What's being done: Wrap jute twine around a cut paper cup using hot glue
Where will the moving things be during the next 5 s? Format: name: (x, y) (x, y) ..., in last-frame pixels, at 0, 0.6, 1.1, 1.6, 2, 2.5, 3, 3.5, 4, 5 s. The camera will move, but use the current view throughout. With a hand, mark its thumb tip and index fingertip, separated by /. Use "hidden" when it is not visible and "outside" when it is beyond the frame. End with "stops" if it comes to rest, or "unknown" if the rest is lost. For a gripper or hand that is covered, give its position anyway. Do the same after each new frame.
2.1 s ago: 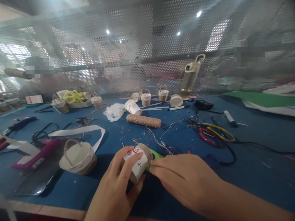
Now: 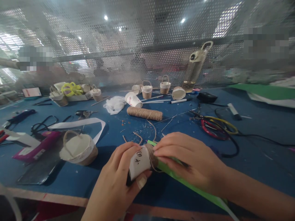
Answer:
blue hot glue gun: hidden hidden hidden hidden (184, 157) (189, 157) (198, 154) (210, 150) (198, 165) (192, 174)
left hand: (144, 168)/(142, 150) (146, 169)/(144, 149) (145, 170)/(144, 151) (145, 170)/(145, 153) (146, 170)/(146, 153) (144, 170)/(144, 153) (145, 170)/(146, 152) (144, 170)/(147, 153) (141, 169)/(145, 149) (145, 170)/(148, 149)
right hand: (162, 160)/(155, 158) (158, 160)/(148, 153) (159, 163)/(147, 150) (165, 155)/(154, 148) (194, 148)/(191, 153) (211, 159)/(188, 149) unknown

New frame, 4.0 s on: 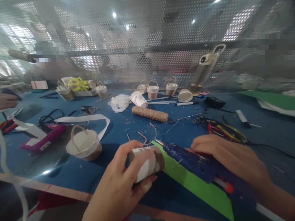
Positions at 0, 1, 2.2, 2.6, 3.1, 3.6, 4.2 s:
blue hot glue gun: (207, 171) (202, 181) (203, 181) (225, 166) (191, 147) (200, 158) (212, 172)
left hand: (147, 170)/(152, 150) (151, 172)/(156, 150) (152, 173)/(155, 150) (152, 173)/(155, 149) (153, 174)/(157, 150) (152, 174)/(156, 150) (150, 172)/(154, 151)
right hand: (202, 156)/(192, 154) (207, 164)/(191, 161) (209, 166)/(190, 162) (209, 153)/(197, 150) (160, 155)/(170, 149) unknown

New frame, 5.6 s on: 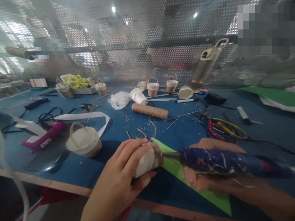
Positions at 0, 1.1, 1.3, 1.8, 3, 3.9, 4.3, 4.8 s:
blue hot glue gun: (226, 163) (227, 156) (222, 160) (220, 149) (211, 160) (213, 165) (216, 168) (215, 166)
right hand: (192, 187)/(195, 170) (191, 168)/(196, 168) (194, 189)/(199, 169) (187, 162)/(193, 157) (193, 161)/(206, 164) (195, 165)/(213, 168) stops

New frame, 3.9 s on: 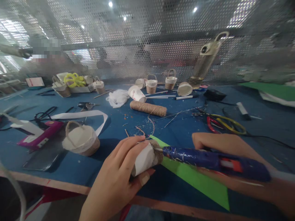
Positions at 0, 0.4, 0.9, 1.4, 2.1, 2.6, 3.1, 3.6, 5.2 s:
blue hot glue gun: (211, 161) (214, 164) (213, 162) (216, 166) (216, 166) (216, 167) (217, 167) (217, 167) hidden
right hand: (193, 162)/(211, 164) (195, 163)/(213, 165) (194, 162)/(211, 164) (198, 163)/(217, 165) (198, 165)/(217, 167) (202, 165)/(219, 167) (199, 168)/(219, 167) (199, 169)/(217, 167) unknown

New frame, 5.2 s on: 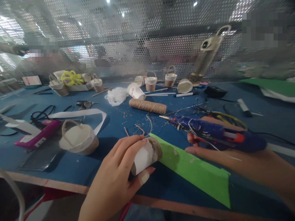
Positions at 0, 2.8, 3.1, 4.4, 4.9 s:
blue hot glue gun: hidden (219, 130) (217, 131) (224, 160) (216, 163)

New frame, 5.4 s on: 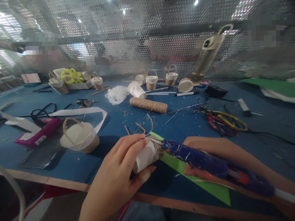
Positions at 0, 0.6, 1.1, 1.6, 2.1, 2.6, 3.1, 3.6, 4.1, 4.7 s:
blue hot glue gun: (210, 163) (202, 160) (205, 155) (216, 131) (231, 153) (230, 143) (237, 131) (228, 163) (216, 157) (210, 160)
right hand: (180, 171)/(193, 171) (186, 153)/(185, 162) (186, 155)/(187, 159) (191, 132)/(198, 133) (212, 147)/(211, 145) (194, 136)/(205, 141) (194, 139)/(190, 148) (196, 185)/(199, 173) (188, 154)/(204, 160) (193, 160)/(208, 164)

